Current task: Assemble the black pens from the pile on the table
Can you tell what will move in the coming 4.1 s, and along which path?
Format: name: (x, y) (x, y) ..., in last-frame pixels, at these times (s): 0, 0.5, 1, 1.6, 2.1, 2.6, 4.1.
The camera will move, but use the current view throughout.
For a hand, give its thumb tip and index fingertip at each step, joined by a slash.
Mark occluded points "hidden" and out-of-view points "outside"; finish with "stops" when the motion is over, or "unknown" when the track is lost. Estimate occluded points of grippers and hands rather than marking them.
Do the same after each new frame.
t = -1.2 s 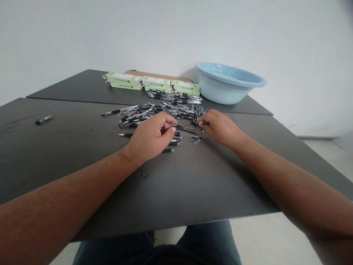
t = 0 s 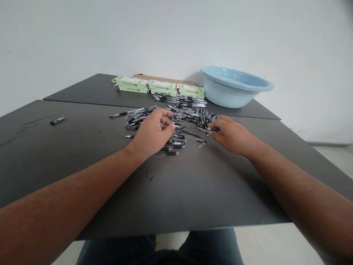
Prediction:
black and clear pen: (211, 132) (211, 135) (222, 131) (209, 126) (208, 128) (202, 136) (199, 139)
left hand: (173, 126)/(172, 117) (177, 127)/(175, 131) (170, 119)/(166, 125) (171, 119)/(167, 125) (172, 121)/(169, 127) (180, 137)/(180, 137) (181, 139)/(181, 142)
right hand: (209, 132)/(209, 131) (210, 137)/(207, 137) (219, 125)/(215, 125) (215, 128)/(210, 128) (213, 130)/(208, 130) (204, 137)/(198, 134) (203, 141)/(200, 136)

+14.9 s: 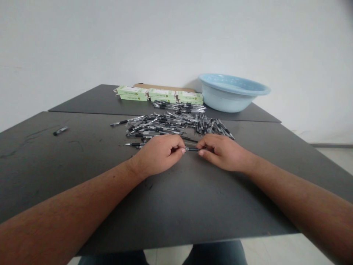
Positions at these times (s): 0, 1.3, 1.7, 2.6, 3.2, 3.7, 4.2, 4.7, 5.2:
black and clear pen: (196, 149) (197, 149) (196, 150) (207, 129) (206, 130) (206, 130) (204, 133) (200, 139) (200, 144)
left hand: (181, 149)/(182, 152) (181, 149)/(182, 152) (182, 151)/(182, 151) (181, 126)/(180, 128) (181, 127)/(180, 128) (182, 125)/(180, 126) (176, 129)/(175, 129) (176, 139)/(176, 138) (181, 143)/(181, 141)
right hand: (200, 152)/(199, 151) (200, 153)/(199, 151) (199, 152)/(198, 154) (208, 131)/(209, 136) (208, 131)/(208, 135) (209, 131)/(208, 135) (207, 134)/(207, 138) (205, 141)/(204, 143) (203, 146)/(201, 148)

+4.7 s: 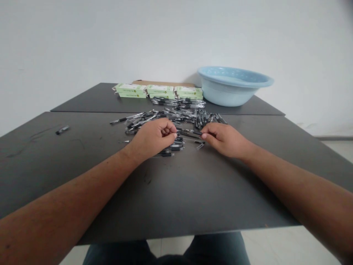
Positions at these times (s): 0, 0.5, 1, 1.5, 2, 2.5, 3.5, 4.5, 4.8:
black and clear pen: (198, 134) (198, 139) (196, 141) stops
small silver pen tip: hidden (182, 136) (184, 140) stops
left hand: (174, 135)/(174, 134) (178, 138)/(179, 137) (181, 143)/(182, 141) stops
right hand: (203, 136)/(202, 138) (201, 141)/(200, 143) (200, 143)/(198, 145) (198, 146)/(196, 147) (198, 144)/(197, 146) (199, 144)/(197, 144) (200, 143)/(199, 143) (199, 143)/(198, 146) (198, 144)/(197, 147)

